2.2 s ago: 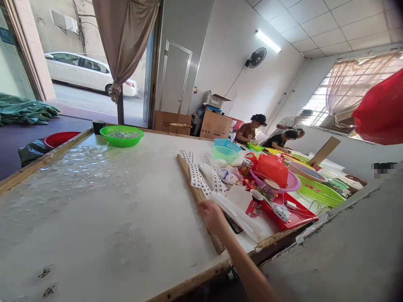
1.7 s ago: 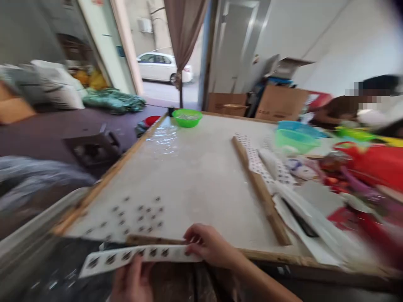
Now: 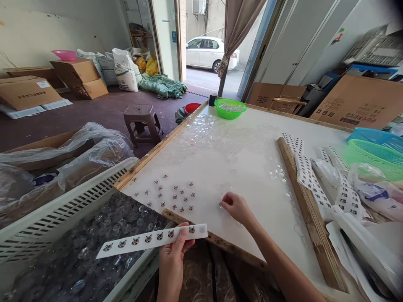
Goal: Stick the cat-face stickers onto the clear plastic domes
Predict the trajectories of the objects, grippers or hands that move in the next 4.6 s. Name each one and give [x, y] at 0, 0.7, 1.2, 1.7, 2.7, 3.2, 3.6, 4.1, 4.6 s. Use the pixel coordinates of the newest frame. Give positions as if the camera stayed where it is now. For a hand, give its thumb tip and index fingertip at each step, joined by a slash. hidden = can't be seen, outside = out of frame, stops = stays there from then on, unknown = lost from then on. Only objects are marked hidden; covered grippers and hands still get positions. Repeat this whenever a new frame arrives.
white cat-face sticker strip: [153, 239] [155, 242] [163, 235] [162, 234] [179, 232] [182, 230] [184, 231] [173, 228] [174, 229]
left hand: [187, 231]/[186, 226] [192, 231]/[190, 224] [186, 229]/[192, 225] [186, 228]/[191, 225] [192, 230]/[196, 221] [186, 230]/[189, 227] [192, 232]/[194, 226] [178, 227]/[180, 221] [178, 227]/[180, 222]
right hand: [223, 203]/[224, 205] [205, 224]/[200, 222] [228, 208]/[230, 210] [226, 213]/[226, 213] [202, 234]/[200, 234] [203, 231]/[200, 232] [208, 232]/[204, 234] [239, 207]/[241, 211] [231, 211]/[230, 213]

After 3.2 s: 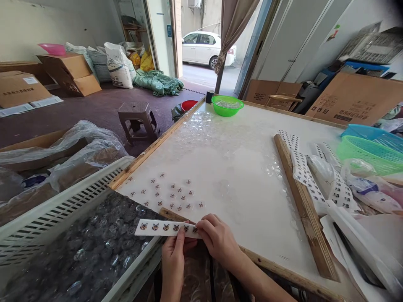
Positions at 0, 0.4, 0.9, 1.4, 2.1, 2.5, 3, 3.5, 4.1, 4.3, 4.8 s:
white cat-face sticker strip: [179, 229] [181, 230] [170, 227] [172, 228] [192, 229] [194, 230] [197, 234] [193, 232] [195, 233] [199, 235] [201, 237]
left hand: [184, 228]/[187, 225] [190, 230]/[191, 224] [175, 226]/[177, 220] [175, 226]/[178, 221] [192, 230]/[192, 219] [192, 229]/[195, 224] [191, 229]/[195, 222] [188, 228]/[192, 222] [186, 228]/[186, 218] [192, 230]/[192, 220] [194, 231]/[197, 225]
right hand: [201, 229]/[198, 230] [205, 230]/[202, 232] [236, 204]/[238, 208] [228, 209]/[228, 210] [203, 227]/[202, 225] [203, 231]/[201, 231] [223, 216]/[224, 220] [238, 213]/[239, 216] [218, 214]/[215, 213] [206, 225]/[203, 220] [210, 231]/[209, 232]

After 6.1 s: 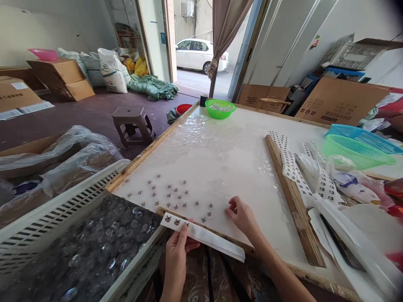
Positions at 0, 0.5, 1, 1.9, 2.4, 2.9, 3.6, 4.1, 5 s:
black smartphone: [341, 244] [341, 244] [341, 244] [341, 244] [330, 224] [341, 229] [355, 234] [348, 228] [334, 240]
left hand: [187, 225]/[190, 220] [187, 226]/[194, 223] [185, 225]/[192, 222] [185, 219]/[189, 218] [186, 220]/[190, 218] [186, 219]/[190, 216] [186, 219]/[189, 215] [186, 219]/[190, 217] [202, 233]/[206, 233]
right hand: [229, 210]/[230, 207] [196, 229]/[192, 229] [233, 193]/[234, 196] [224, 205]/[224, 203] [333, 229]/[331, 229] unknown

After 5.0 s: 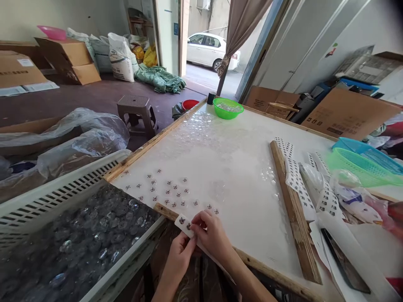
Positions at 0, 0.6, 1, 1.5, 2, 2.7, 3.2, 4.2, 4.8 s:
white cat-face sticker strip: [200, 242] [209, 251] [209, 249] [206, 247] [208, 249] [206, 248] [206, 248] [208, 250] [190, 232]
right hand: [194, 226]/[193, 227] [224, 193]/[227, 198] [221, 195]/[223, 199] [222, 202]/[223, 204] [223, 204]/[222, 209] [224, 201]/[226, 205] [223, 201]/[226, 205] [218, 204]/[215, 205] [189, 222]/[187, 223]

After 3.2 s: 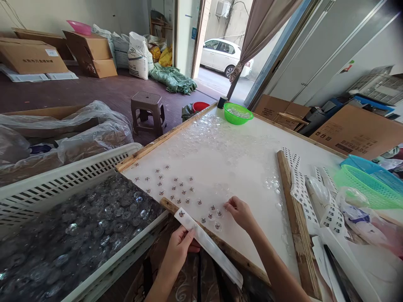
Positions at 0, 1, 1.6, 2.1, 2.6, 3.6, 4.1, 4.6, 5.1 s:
white cat-face sticker strip: [209, 246] [211, 249] [194, 228] [211, 250] [211, 250] hidden hidden hidden hidden
white cat-face sticker strip: hidden hidden hidden hidden hidden [169, 254] [165, 218] [171, 218] [172, 218]
left hand: [199, 227]/[200, 229] [200, 228]/[202, 230] [205, 234]/[205, 238] [201, 231]/[204, 235] [201, 231]/[203, 236] [191, 239]/[194, 250] [183, 221]/[184, 222] [187, 222]/[187, 221] [188, 224]/[186, 225]
right hand: [227, 204]/[229, 208] [222, 206]/[219, 206] [194, 218]/[192, 220] [234, 192]/[236, 196] [232, 194]/[233, 196] [199, 220]/[197, 223] [203, 220]/[200, 217] [224, 192]/[224, 195] [225, 190]/[224, 193]

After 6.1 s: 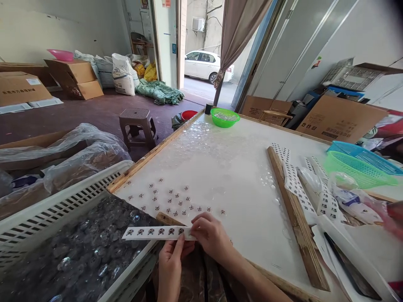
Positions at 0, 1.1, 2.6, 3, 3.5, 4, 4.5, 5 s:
white cat-face sticker strip: [165, 233] [168, 231] [176, 232] [185, 233] [189, 237] [190, 237] [190, 238] [187, 235]
left hand: [184, 234]/[186, 235] [184, 234]/[185, 235] [179, 231]/[185, 227] [187, 235]/[194, 236] [185, 233]/[189, 233] [181, 233]/[185, 235] [182, 233]/[185, 234] [181, 232]/[182, 232]
right hand: [197, 225]/[195, 229] [227, 197]/[227, 193] [216, 192]/[217, 191] [225, 203]/[222, 203] [196, 238]/[193, 237] [212, 193]/[214, 195] [211, 196]/[211, 196] [206, 215]/[203, 211]

